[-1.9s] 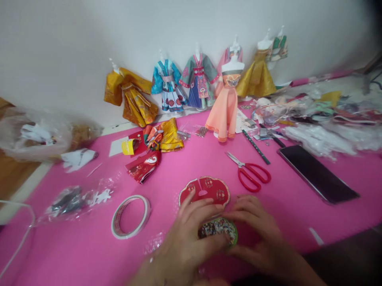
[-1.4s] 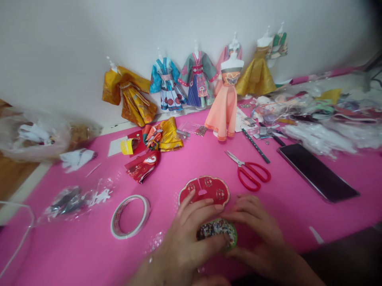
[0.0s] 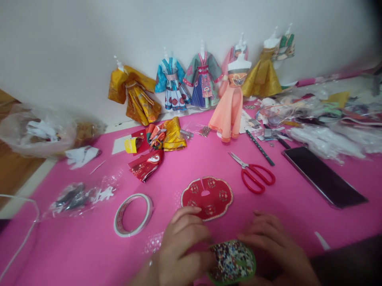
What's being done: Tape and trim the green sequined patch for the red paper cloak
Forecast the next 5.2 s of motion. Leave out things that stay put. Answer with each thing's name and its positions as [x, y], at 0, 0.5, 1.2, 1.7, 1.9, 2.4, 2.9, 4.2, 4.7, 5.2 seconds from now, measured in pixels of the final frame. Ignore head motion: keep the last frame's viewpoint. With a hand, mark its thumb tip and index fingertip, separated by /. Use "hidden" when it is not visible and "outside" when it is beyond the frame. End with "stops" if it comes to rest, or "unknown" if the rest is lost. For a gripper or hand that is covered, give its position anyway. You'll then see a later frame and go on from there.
green oval sequin-filled piece: [232, 261] [232, 258] [229, 249] [228, 248] [228, 248] [229, 249] [231, 254] stops
left hand: [216, 270]/[217, 262] outside/[227, 259] [226, 262]/[230, 258] [226, 267]/[230, 257] [227, 270]/[230, 257] [228, 282]/[231, 254] outside/[227, 253] outside/[227, 252] outside/[228, 249] [215, 256]/[222, 253]
right hand: [241, 281]/[242, 241] [237, 277]/[241, 241] [232, 275]/[233, 236] [233, 279]/[233, 236] [234, 278]/[233, 236] [234, 276]/[233, 235] [235, 278]/[234, 237] [233, 276]/[236, 237] [232, 283]/[233, 238] [230, 280]/[232, 237]

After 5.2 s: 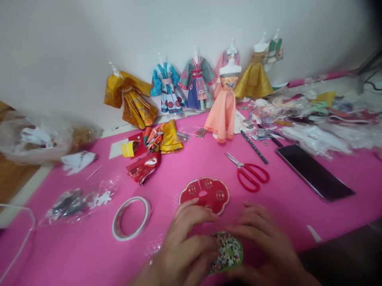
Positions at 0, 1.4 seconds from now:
green oval sequin-filled piece: [224, 251] [220, 233]
left hand: [212, 252]/[219, 249] [234, 257]/[221, 221]
right hand: [226, 274]/[228, 233] [232, 262]/[230, 229]

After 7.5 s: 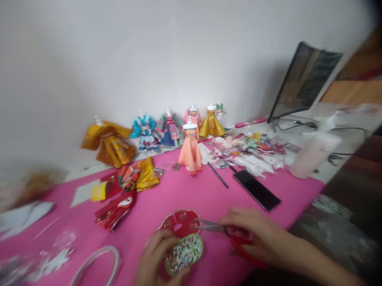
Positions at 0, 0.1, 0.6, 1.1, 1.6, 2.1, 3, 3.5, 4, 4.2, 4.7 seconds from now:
green oval sequin-filled piece: [184, 254] [186, 255] [188, 264] [188, 265] [188, 265] [189, 264] [177, 237] [178, 239] stops
red-handled scissors: [230, 231] [235, 239] [235, 253] [234, 253] [233, 252] [234, 249] [228, 240] stops
left hand: [188, 265]/[181, 245] [190, 266]/[183, 246] [197, 279]/[187, 250] [198, 279]/[187, 250] [199, 281]/[186, 250] [196, 275]/[185, 248] [179, 244]/[173, 235] [180, 246]/[174, 236] stops
right hand: [231, 245]/[217, 233] [238, 244]/[222, 239] [242, 247]/[224, 249] [239, 248]/[226, 251] [242, 245]/[224, 250] [244, 243]/[224, 245] [236, 239]/[222, 241] [236, 237]/[222, 239] stops

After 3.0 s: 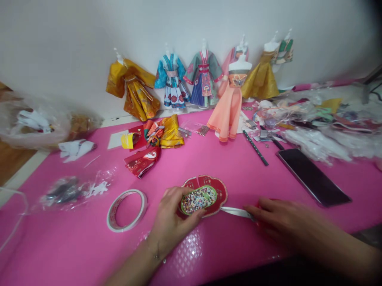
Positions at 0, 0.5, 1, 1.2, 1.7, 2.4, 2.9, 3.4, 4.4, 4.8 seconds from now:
green oval sequin-filled piece: [199, 199] [200, 201] [200, 201] [201, 201] [202, 203] [214, 227] [213, 229] [210, 228] [182, 191] [176, 188]
red-handled scissors: [254, 216] [253, 216] [253, 216] [253, 216] [253, 216] [268, 193] [248, 204] [220, 171] [244, 228] [235, 227]
red scalloped paper cloak: [205, 192] [205, 192] [205, 192] [205, 192] [205, 192] [205, 192] [205, 192] [205, 192] [214, 191] [211, 189]
left hand: [201, 206]/[195, 196] [201, 208]/[196, 197] [203, 208]/[197, 198] [203, 209]/[197, 198] [204, 210]/[198, 200] [219, 245]/[217, 214] [215, 248]/[215, 218] [212, 245]/[209, 221] [185, 194]/[184, 188] [177, 191]/[176, 185]
right hand: [265, 219]/[247, 215] [266, 217]/[247, 213] [265, 216]/[247, 214] [266, 216]/[246, 213] [265, 216]/[247, 215] [272, 199]/[255, 194] [253, 212]/[228, 189] [220, 176]/[212, 172] [261, 238]/[224, 220] [246, 239]/[210, 208]

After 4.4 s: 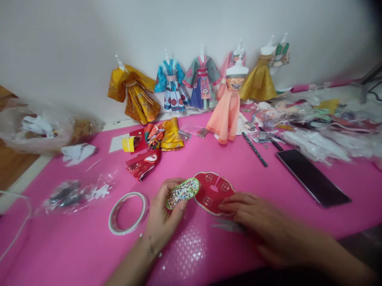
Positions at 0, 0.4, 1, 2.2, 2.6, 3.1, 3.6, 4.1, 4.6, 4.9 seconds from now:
green oval sequin-filled piece: [183, 193] [177, 190] [177, 189] [207, 214] [209, 223] stops
red-handled scissors: [245, 230] [236, 228] [229, 218] [259, 220] [266, 230] [262, 231] [261, 231] [262, 237] [263, 233] [263, 236]
left hand: [185, 197]/[185, 190] [178, 193]/[176, 187] [177, 192]/[176, 187] [209, 224]/[207, 206] [216, 235]/[209, 213] stops
right hand: [262, 239]/[224, 221] [247, 241]/[211, 210] [238, 228]/[206, 197] [267, 226]/[244, 207] [280, 233]/[251, 219] [279, 235]/[248, 222] [277, 232]/[248, 223] [277, 233]/[249, 226] [278, 232]/[251, 224] [279, 236]/[249, 228]

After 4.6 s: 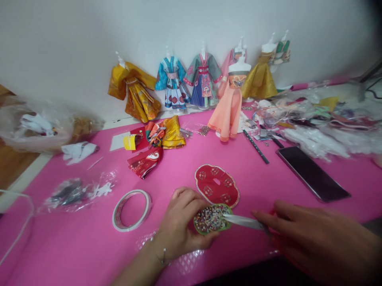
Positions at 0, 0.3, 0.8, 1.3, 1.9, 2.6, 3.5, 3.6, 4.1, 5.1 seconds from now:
green oval sequin-filled piece: [213, 218] [213, 219] [213, 219] [213, 219] [212, 217] [211, 217] [195, 194] [197, 195] [202, 196] [204, 197]
red-handled scissors: [266, 226] [266, 230] [267, 225] [266, 224] [265, 223] [265, 222] [264, 214] [262, 216] [250, 215] [248, 215]
left hand: [221, 231]/[214, 209] [222, 231]/[214, 209] [221, 232]/[215, 209] [222, 232]/[214, 209] [221, 230]/[213, 208] [219, 228]/[211, 208] [200, 197]/[192, 191] [202, 198]/[194, 193] [204, 202]/[200, 194] [205, 204]/[201, 197]
right hand: [281, 225]/[254, 219] [282, 229]/[252, 222] [279, 224]/[255, 219] [281, 226]/[255, 218] [279, 225]/[255, 219] [281, 223]/[254, 213] [276, 220]/[263, 221] [272, 220]/[259, 220] [258, 215]/[243, 213] [258, 215]/[242, 213]

